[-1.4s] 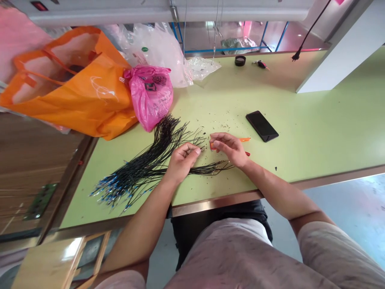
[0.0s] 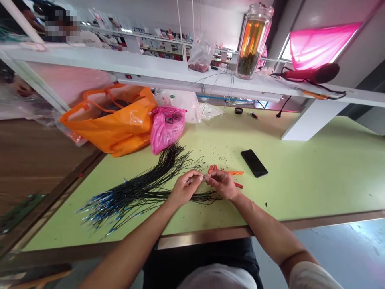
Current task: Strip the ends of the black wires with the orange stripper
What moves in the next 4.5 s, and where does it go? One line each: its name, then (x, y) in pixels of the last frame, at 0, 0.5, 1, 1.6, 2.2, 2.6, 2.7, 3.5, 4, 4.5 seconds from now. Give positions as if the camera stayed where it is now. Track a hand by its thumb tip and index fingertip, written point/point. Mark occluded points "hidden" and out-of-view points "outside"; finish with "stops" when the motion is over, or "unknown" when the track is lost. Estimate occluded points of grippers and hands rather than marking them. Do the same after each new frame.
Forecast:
orange and red wire stripper: (224, 173) (219, 174) (223, 173) (215, 163) (210, 170) (203, 178) (203, 180) (203, 182) stops
thin black wire: (202, 177) (199, 172) (203, 174) (199, 170) (196, 172) (188, 180) (187, 180) (182, 183) stops
left hand: (204, 176)/(202, 181) (203, 174)/(201, 175) (207, 176)/(205, 176) (203, 171)/(204, 171) (203, 173)/(202, 173) (202, 177)/(200, 174) (202, 178)/(198, 176) (194, 175)/(195, 178) (190, 173)/(193, 180) (193, 175)/(193, 181)
right hand: (204, 181)/(205, 180) (217, 182)/(217, 173) (235, 186)/(232, 172) (213, 179)/(212, 171) (214, 179)/(214, 169) (214, 183)/(212, 170) (212, 183)/(212, 171) (210, 184)/(211, 173) (208, 186)/(210, 175) (208, 185)/(212, 178)

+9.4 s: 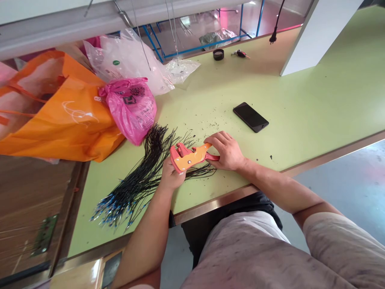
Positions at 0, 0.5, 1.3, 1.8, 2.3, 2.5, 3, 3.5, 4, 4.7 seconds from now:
orange and red wire stripper: (192, 157) (193, 156) (200, 139) (204, 135) (206, 133) stops
thin black wire: (173, 164) (175, 164) (192, 152) (194, 158) (193, 159) (195, 157) (195, 157) (194, 159) (198, 156) (200, 155)
left hand: (193, 159)/(190, 157) (195, 160)/(190, 161) (195, 153)/(195, 153) (185, 146)/(187, 145) (175, 144)/(167, 131) (185, 147)/(188, 141) (183, 161)/(172, 161) (176, 151)/(161, 145) (201, 160)/(200, 152) (200, 157)/(205, 156)
right hand: (201, 156)/(203, 144) (205, 155)/(208, 150) (201, 157)/(201, 150) (202, 156)/(205, 151) stops

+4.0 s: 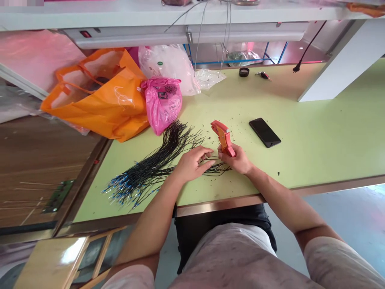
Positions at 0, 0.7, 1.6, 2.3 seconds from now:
orange and red wire stripper: (223, 138) (224, 138) (234, 137) (226, 137)
thin black wire: (211, 157) (213, 157) (219, 155) (212, 154)
left hand: (213, 162)/(213, 154) (212, 158)/(216, 159) (219, 158)/(221, 159) (214, 155)/(213, 156)

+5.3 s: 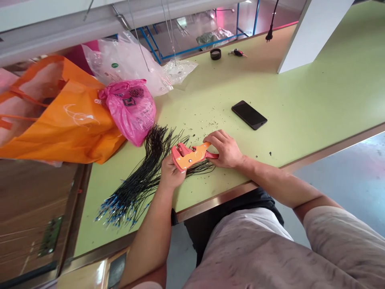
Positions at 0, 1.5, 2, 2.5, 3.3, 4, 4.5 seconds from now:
right hand: (204, 153)/(203, 144) (201, 154)/(201, 143) (203, 156)/(202, 145) (203, 156)/(203, 149) (203, 155)/(202, 144) (200, 157)/(200, 145) (202, 156)/(206, 151)

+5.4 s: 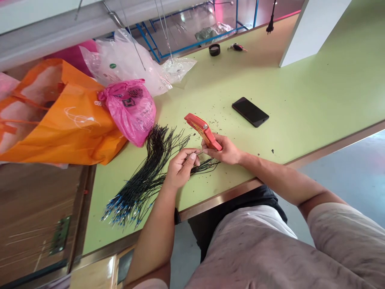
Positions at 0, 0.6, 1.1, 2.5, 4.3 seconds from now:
orange and red wire stripper: (203, 132) (210, 125) (206, 130) (205, 133) (193, 155)
thin black wire: (198, 153) (201, 153) (199, 155) (192, 152) (174, 164)
left hand: (196, 154)/(199, 153) (199, 156)/(202, 153) (200, 156)/(202, 155) (197, 153)/(197, 155) (196, 161)/(189, 158)
right hand: (202, 155)/(205, 148) (202, 154)/(206, 145) (202, 155)/(207, 149) (206, 149)/(206, 140) (206, 153)/(208, 151)

